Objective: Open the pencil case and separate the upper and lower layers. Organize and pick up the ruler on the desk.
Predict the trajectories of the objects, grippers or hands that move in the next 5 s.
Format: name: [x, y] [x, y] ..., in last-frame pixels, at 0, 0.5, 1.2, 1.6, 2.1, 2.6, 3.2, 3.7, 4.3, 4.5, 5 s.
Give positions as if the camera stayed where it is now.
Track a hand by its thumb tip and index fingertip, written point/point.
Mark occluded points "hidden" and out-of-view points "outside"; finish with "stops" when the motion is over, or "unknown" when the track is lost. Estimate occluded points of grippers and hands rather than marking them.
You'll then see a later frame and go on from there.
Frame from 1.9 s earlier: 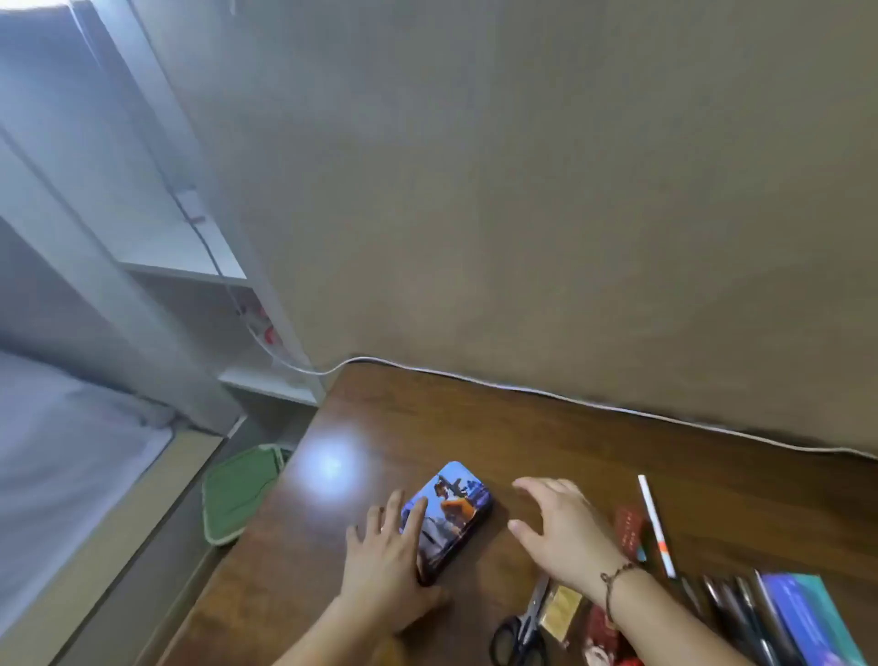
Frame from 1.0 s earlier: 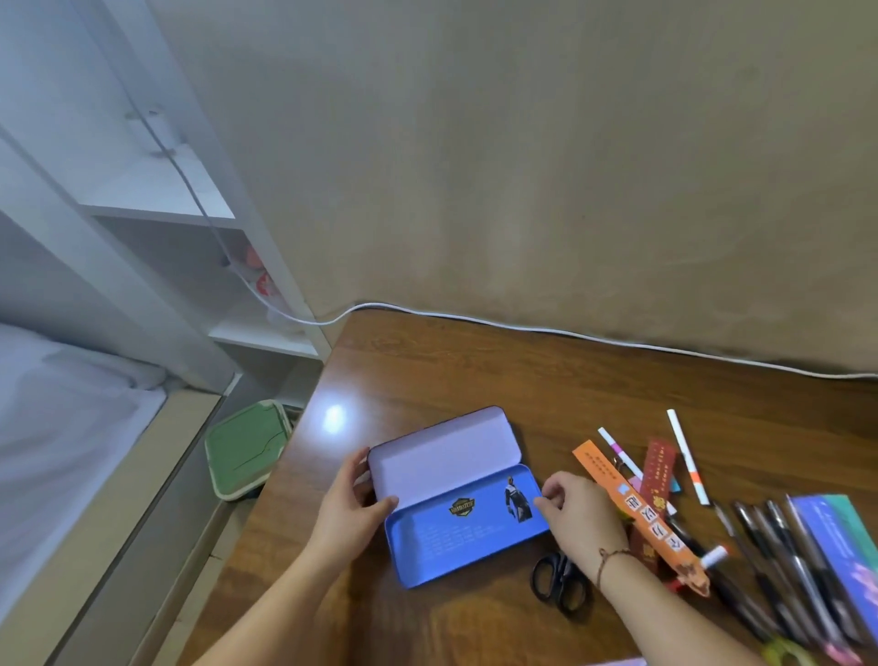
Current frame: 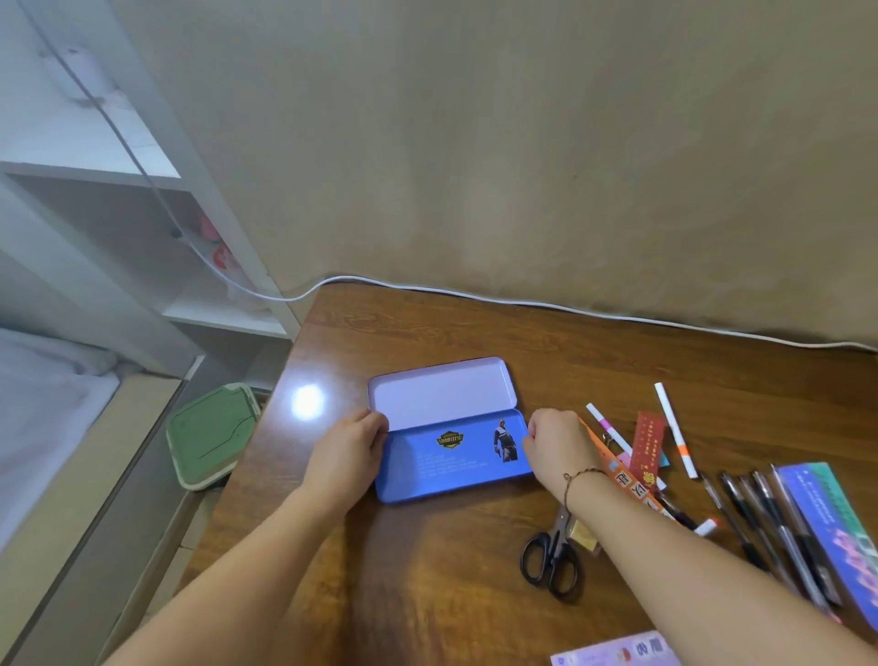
tin pencil case with lavender interior: [446, 420] [450, 418] [443, 473] [445, 475] [451, 456] [464, 442] stops
blue inner tray: [453, 456] [457, 450] [438, 474] [399, 636] [420, 609] stops
orange bookmark ruler: [631, 483] [631, 483] [631, 483] [631, 483] [623, 478] [628, 481] [559, 448] [536, 464] [554, 517] [561, 517] [688, 572]
dark red bookmark ruler: [645, 460] [645, 460] [645, 460] [645, 460] [645, 460] [645, 460] [641, 494] [635, 472] [575, 531] [581, 535] [683, 605]
lavender bookmark ruler: [624, 652] [624, 652] [624, 652] [624, 652] [624, 652] [624, 652] [624, 652] [624, 652] [634, 656] [622, 651] [747, 567]
left hand: [379, 432]/[379, 436] [377, 431]/[380, 432] [346, 457]/[350, 452] [371, 521]/[380, 455] [403, 534]/[410, 433] [477, 466]/[467, 403] [572, 469]/[589, 469] [537, 422]/[582, 473] [585, 538]/[596, 528] [590, 548]/[600, 528] [740, 599]/[738, 593]
right hand: [535, 431]/[533, 440] [530, 430]/[533, 435] [522, 470]/[524, 471] [491, 618]/[502, 630] [627, 544]/[639, 533] [700, 521]/[706, 528] [649, 506]/[671, 525] [715, 496]/[717, 492] [707, 657]/[736, 647] outside/[724, 654] [876, 541]/outside

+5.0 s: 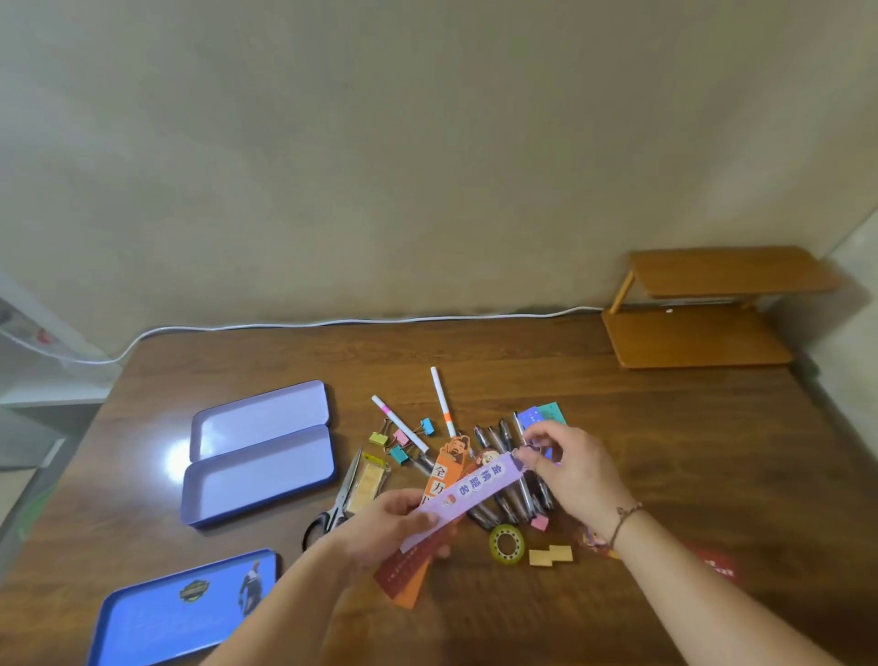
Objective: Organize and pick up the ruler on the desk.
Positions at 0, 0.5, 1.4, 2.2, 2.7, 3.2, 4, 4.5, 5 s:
orange bookmark ruler: [431, 511] [440, 474] [481, 480] [490, 466] [497, 475] [464, 462] [422, 530] [327, 528] hidden
dark red bookmark ruler: [423, 538] [450, 485] [487, 496] [499, 478] [505, 496] [479, 477] [439, 507] [357, 505] hidden
lavender bookmark ruler: [469, 494] [468, 464] [518, 482] [502, 470] [523, 481] [489, 457] [445, 495] [373, 501] hidden
blue bookmark ruler: [535, 430] [556, 468] [524, 473] [527, 474] [557, 500] [507, 458] hidden hidden hidden
teal bookmark ruler: [554, 415] [554, 415] [554, 415] [588, 458] [542, 497] [510, 476] [463, 496] [388, 509] [312, 613]
red bookmark ruler with yellow lettering: [679, 560] [679, 560] [679, 560] [679, 560] [679, 560] [657, 556] [476, 470] [412, 481] [359, 527]
left hand: [438, 516]/[447, 514] [452, 495]/[461, 467] [500, 505]/[498, 482] [515, 499]/[508, 463] [518, 511]/[512, 484] [491, 496]/[484, 468] [445, 513]/[455, 489] [359, 479]/[374, 482] [357, 487]/[374, 491]
right hand: [518, 445]/[522, 437] [587, 486]/[594, 493] [614, 435]/[625, 421] [643, 449]/[636, 439] [632, 470]/[644, 449] [627, 546]/[633, 528] [464, 432]/[460, 427] [407, 440]/[405, 428] [374, 485]/[399, 443]

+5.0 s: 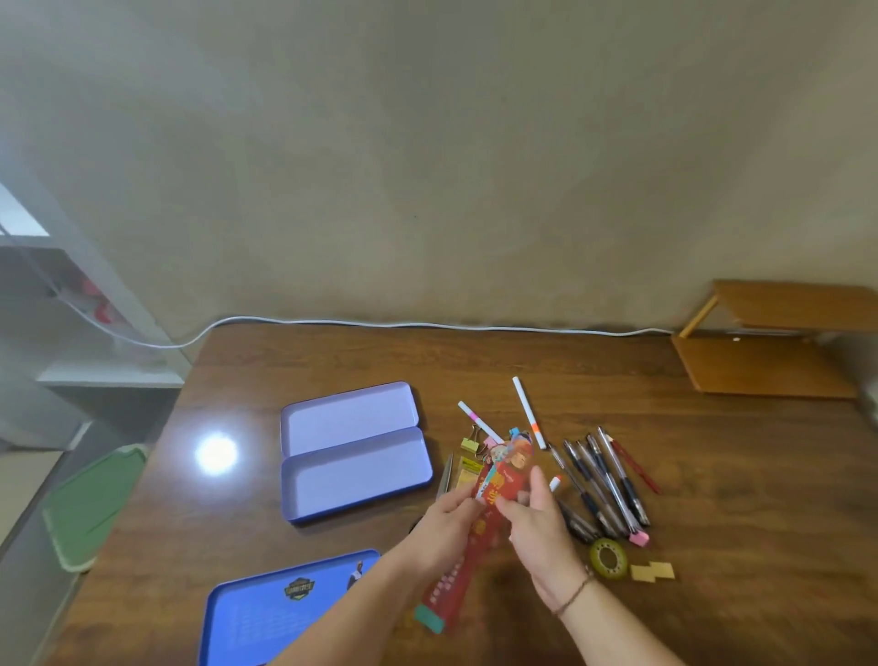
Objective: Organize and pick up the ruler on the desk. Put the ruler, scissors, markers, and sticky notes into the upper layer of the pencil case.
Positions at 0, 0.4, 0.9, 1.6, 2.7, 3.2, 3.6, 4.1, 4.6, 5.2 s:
red bookmark ruler with yellow lettering: [477, 533] [442, 592] [447, 495] [330, 481] [320, 448] [378, 466] stops
black-handled scissors: [443, 483] [443, 483] [443, 483] [443, 483] [443, 483] [443, 483] [420, 543] [358, 479] [315, 499] [354, 484]
left hand: [489, 494]/[505, 499] [518, 529]/[520, 535] [427, 482]/[428, 516] [339, 480]/[346, 500] [312, 475]/[308, 443] [315, 472]/[309, 439] [321, 480]/[320, 446] [310, 477]/[314, 447] [319, 488]/[320, 461] [364, 522]/[342, 452]
right hand: [496, 492]/[514, 451] [502, 501]/[485, 474] [508, 458]/[489, 454] [390, 497]/[385, 459] [384, 470]/[385, 454] [408, 503]/[391, 485] [433, 542]/[402, 516] [377, 476]/[368, 465] [343, 487]/[331, 480] [449, 513]/[452, 471]

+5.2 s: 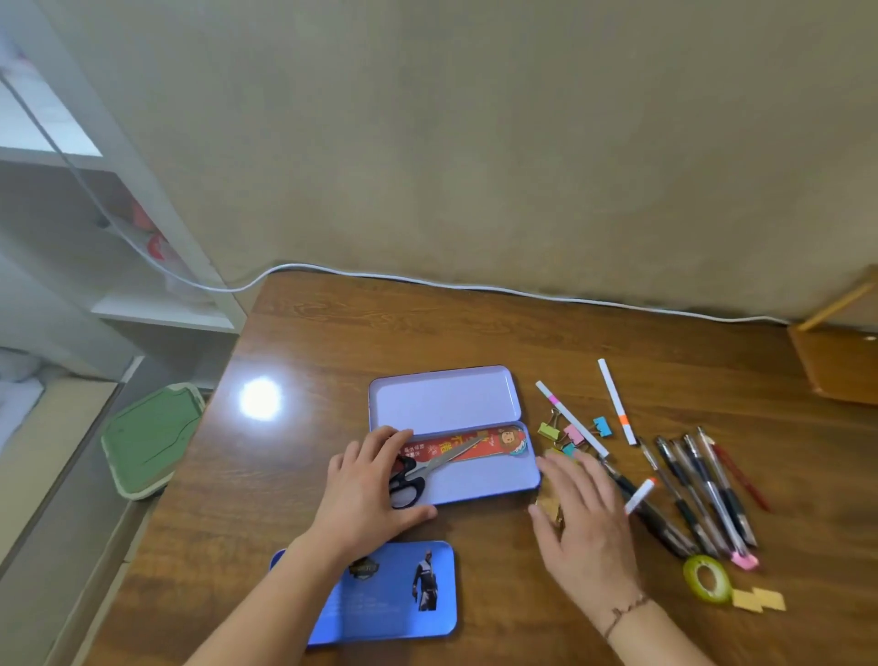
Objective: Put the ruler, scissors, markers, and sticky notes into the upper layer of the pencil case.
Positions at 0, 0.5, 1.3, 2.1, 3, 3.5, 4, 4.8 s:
white marker with red cap: [637, 499] [637, 499] [517, 476] [440, 453] [458, 450] stops
black gel pen: [654, 522] [654, 522] [654, 522] [654, 522] [638, 496] [467, 469] [603, 507] [640, 557]
left hand: [437, 509]/[411, 427] [446, 496]/[419, 417] [440, 495]/[445, 480] [428, 491]/[441, 481] [440, 448]/[440, 439] [431, 442]/[440, 437] stops
right hand: [531, 509]/[536, 463] [664, 548]/[662, 516] [530, 478]/[530, 472] [450, 448]/[459, 456] [637, 509]/[644, 505] [488, 473]/[492, 464] [600, 514]/[604, 508] [601, 436]/[604, 429]

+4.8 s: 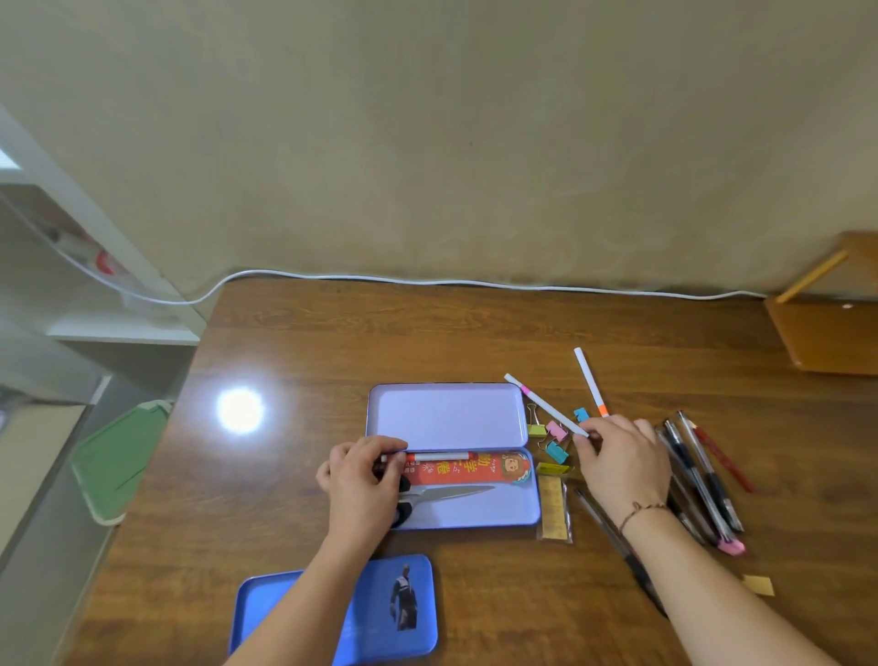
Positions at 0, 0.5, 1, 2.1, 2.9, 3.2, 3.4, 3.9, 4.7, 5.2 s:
white marker with pink band: [546, 405] [468, 472] [451, 463] [460, 468] stops
white marker with orange band: [593, 384] [593, 384] [593, 384] [463, 472] [471, 480] stops
black gel pen: [624, 552] hidden hidden hidden hidden [614, 537] [636, 562] [628, 559] [636, 556] [643, 554]
yellow sticky note pack: [553, 504] [553, 504] [553, 504] [553, 504] [553, 504] [553, 504] [553, 504] [553, 504] [557, 510] [553, 585]
left hand: [400, 454]/[408, 448] [405, 449]/[408, 453] [411, 461]/[409, 450] [409, 461]/[409, 450] [417, 459]/[405, 445] [418, 463]/[411, 449] [408, 462]/[399, 445] outside/[450, 572] [503, 569]/[513, 536] [535, 563]/[541, 543]
right hand: [579, 430]/[581, 421] [521, 478]/[518, 467] [499, 471]/[501, 467] [514, 472]/[513, 463] [521, 475]/[519, 457] [647, 571]/[644, 561] [658, 603]/[653, 590] [629, 602]/[637, 579] [561, 481]/[556, 462] [552, 638]/[569, 596]

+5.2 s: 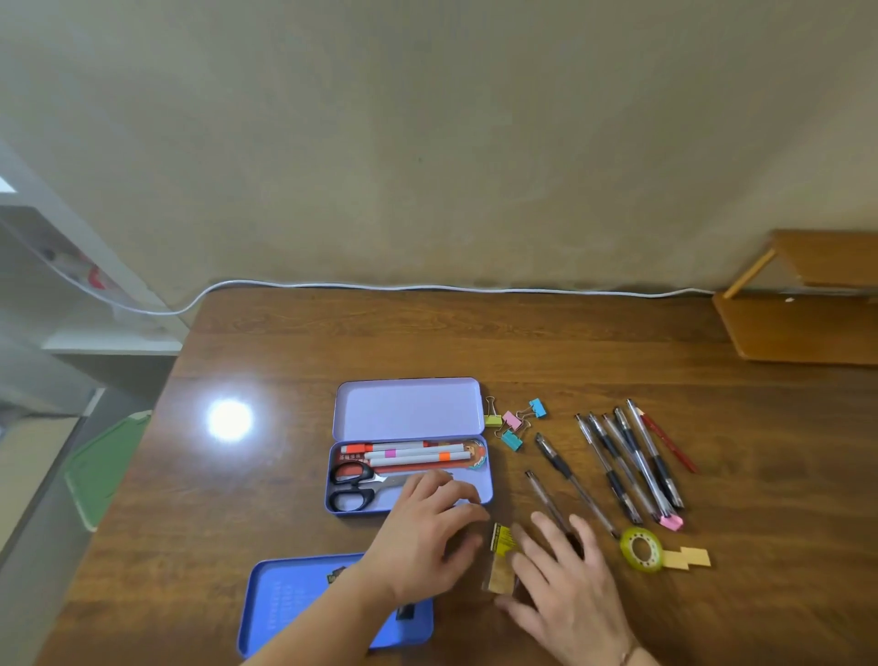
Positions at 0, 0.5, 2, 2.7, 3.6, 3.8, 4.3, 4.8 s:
yellow sticky note pack: [502, 559] [478, 489] hidden [411, 480] stops
blue binder clip: [538, 408] [538, 408] [538, 408] [537, 405] [533, 403] [540, 410] [476, 449] [470, 449]
left hand: [480, 536]/[488, 518] [459, 508]/[458, 479] [478, 496]/[480, 464] [514, 423]/[517, 413] [518, 438]/[539, 426] [440, 434]/[469, 429] [441, 447]/[437, 433] [435, 450]/[435, 434]
right hand: [499, 607]/[518, 570] [496, 475]/[488, 462] [613, 552]/[628, 520] [540, 397]/[547, 389] [533, 401]/[527, 395] [543, 413]/[537, 391] [483, 445]/[473, 445] [474, 445]/[472, 446]

